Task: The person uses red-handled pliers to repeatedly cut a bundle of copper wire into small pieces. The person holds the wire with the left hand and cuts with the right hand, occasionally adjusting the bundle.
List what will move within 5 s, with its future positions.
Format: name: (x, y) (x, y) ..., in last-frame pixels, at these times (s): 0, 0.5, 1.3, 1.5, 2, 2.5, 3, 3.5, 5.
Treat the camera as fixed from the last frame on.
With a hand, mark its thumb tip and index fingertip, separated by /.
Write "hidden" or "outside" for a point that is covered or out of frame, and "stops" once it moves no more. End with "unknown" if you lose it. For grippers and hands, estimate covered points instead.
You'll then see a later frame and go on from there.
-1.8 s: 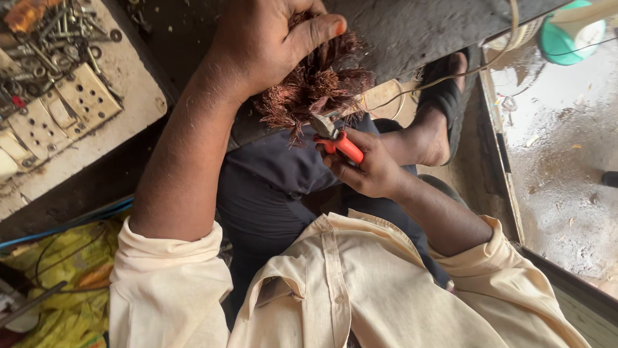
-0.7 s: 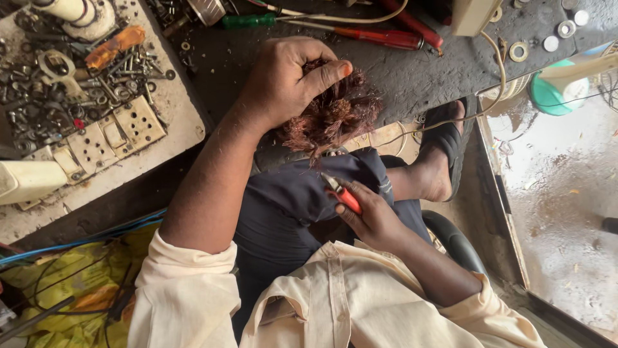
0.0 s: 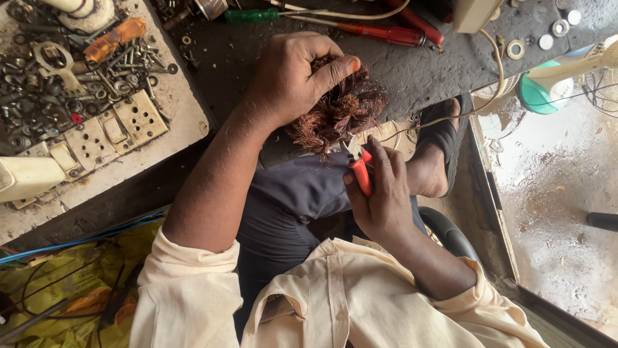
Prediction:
red-handled cutting pliers: (360, 166) (413, 137) (354, 192) (347, 193) (352, 188) (356, 166) (353, 191) (327, 220) (380, 195)
left hand: (358, 63)/(345, 63) (361, 66)/(346, 66) (359, 64)/(346, 63) (359, 68)/(345, 67) (361, 65)/(346, 63) (360, 64)/(345, 66) (365, 63)/(348, 64) (368, 67)/(349, 65) (360, 50)/(347, 47)
right hand: (350, 178)/(375, 139) (392, 152)/(400, 123) (346, 189)/(350, 164) (342, 192)/(342, 165) (345, 181)/(349, 158) (355, 164)/(357, 141) (351, 187)/(354, 163) (327, 214)/(324, 195) (371, 224)/(369, 208)

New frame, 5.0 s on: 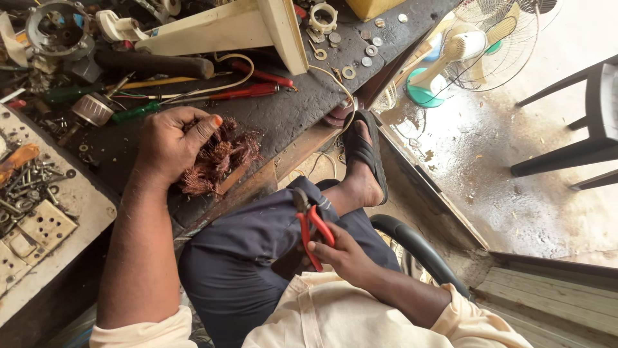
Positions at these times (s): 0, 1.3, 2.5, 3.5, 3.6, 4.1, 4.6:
copper wire bundle: (218, 157) (223, 155) (218, 169) (222, 165) stops
red-handled cutting pliers: (309, 217) (309, 236) (286, 210) (271, 194) (270, 194) (272, 190) (270, 195)
left hand: (218, 119)/(212, 121) (218, 119)/(209, 120) (213, 135)/(208, 138) (223, 135)/(211, 137) stops
right hand: (311, 245)/(307, 233) (312, 268)/(305, 255) (295, 240)/(283, 226) (290, 223)/(278, 207) (289, 222)/(276, 206) (288, 214)/(282, 207) (279, 218)/(274, 213)

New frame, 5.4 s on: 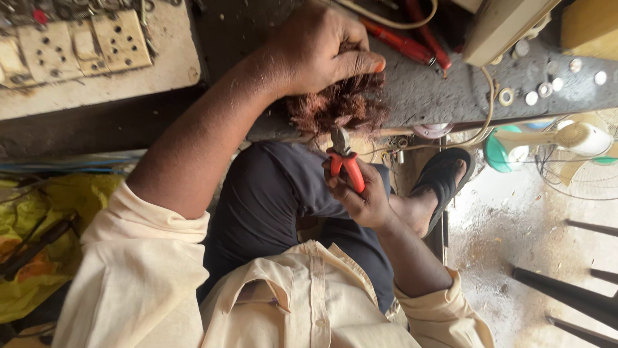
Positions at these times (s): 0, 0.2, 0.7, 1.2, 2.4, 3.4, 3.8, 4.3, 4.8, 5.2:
copper wire bundle: (341, 97) (337, 100) (346, 102) (345, 103) (341, 105) (314, 107) (327, 97) (337, 98) stops
red-handled cutting pliers: (345, 160) (340, 162) (350, 168) (365, 163) (323, 208) (323, 231) (311, 219) (335, 177) (335, 166) (336, 164)
left hand: (382, 69)/(358, 60) (379, 64)/(359, 62) (383, 72)/(367, 64) (382, 73)/(360, 65) (377, 79)/(361, 63) (348, 80)/(321, 69) (353, 69)/(349, 58) stops
right hand: (333, 184)/(328, 167) (328, 181)/(324, 164) (333, 173)/(330, 169) (367, 189)/(336, 180) (316, 230)/(315, 202) (311, 264)/(310, 235) (305, 247)/(301, 221) (328, 210)/(331, 182) (330, 199)/(337, 160) (332, 194)/(332, 168)

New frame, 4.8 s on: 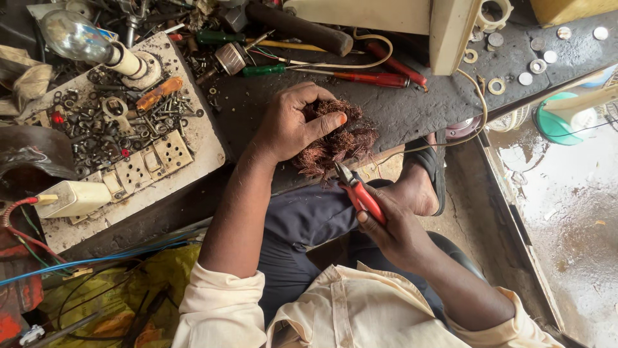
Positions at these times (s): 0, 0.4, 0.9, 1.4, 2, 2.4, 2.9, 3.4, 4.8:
right hand: (359, 217)/(358, 184) (359, 213)/(355, 191) (352, 211)/(348, 193) (356, 209)/(349, 196) (357, 205)/(355, 196) (370, 213)/(352, 203) (357, 223)/(356, 206) (359, 209)/(358, 194) (356, 209)/(348, 196)

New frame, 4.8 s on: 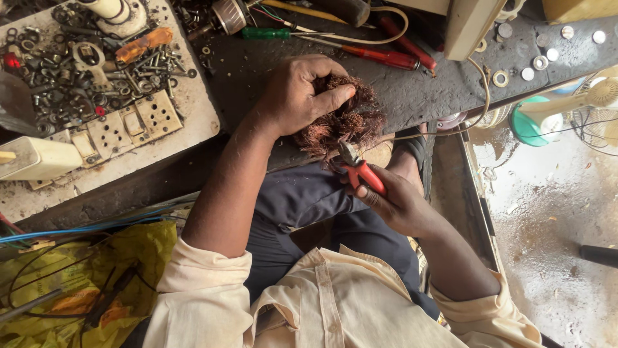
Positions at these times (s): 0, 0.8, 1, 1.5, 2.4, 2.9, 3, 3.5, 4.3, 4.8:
red-handled cutting pliers: (358, 168) (361, 169) (361, 168) (359, 167) (361, 170) (362, 170) (360, 171) (360, 177) (356, 181) (358, 184)
left hand: (351, 90)/(347, 81) (351, 93)/(346, 83) (351, 93)/(346, 84) (349, 93)/(345, 82) (350, 94)/(346, 84) (351, 96)/(346, 87) (351, 95)/(346, 87) (356, 95)/(351, 87) (358, 96)/(354, 91) (361, 92)/(349, 94)
right hand: (358, 192)/(349, 178) (359, 191)/(355, 184) (361, 193)/(358, 185) (362, 190)/(352, 187) (365, 192)/(358, 189) (358, 195)/(358, 188) (355, 195)/(358, 186) (350, 191)/(347, 175) (352, 207)/(356, 183) (356, 202)/(347, 185)

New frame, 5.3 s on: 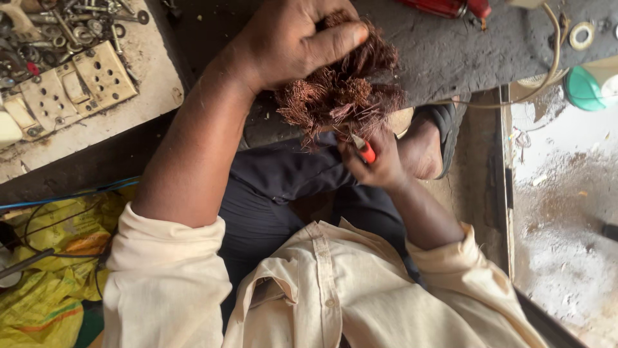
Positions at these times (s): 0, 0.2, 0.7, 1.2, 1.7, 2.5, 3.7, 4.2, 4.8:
copper wire bundle: (343, 82) (342, 93) (346, 84) (346, 87) (351, 81) (357, 81) (316, 87) (307, 99) (308, 69)
red-handled cutting pliers: (364, 149) (375, 162) (365, 162) (368, 157) (370, 149) (377, 147) (328, 147) (339, 179) (331, 187)
left hand: (362, 37)/(357, 38) (361, 50)/(355, 46) (365, 45)/(359, 39) (370, 47)/(361, 40) (374, 45)/(364, 36) (378, 44)/(364, 37) (342, 33)/(331, 27) (326, 50)/(319, 36) (326, 16)/(315, 8)
right hand: (345, 153)/(340, 143) (356, 167)/(351, 154) (354, 181)/(346, 160) (361, 177)/(362, 159) (360, 168)/(363, 138) (367, 167)/(370, 150) (322, 159)/(329, 145) (334, 188)/(334, 166) (328, 202)/(330, 180)

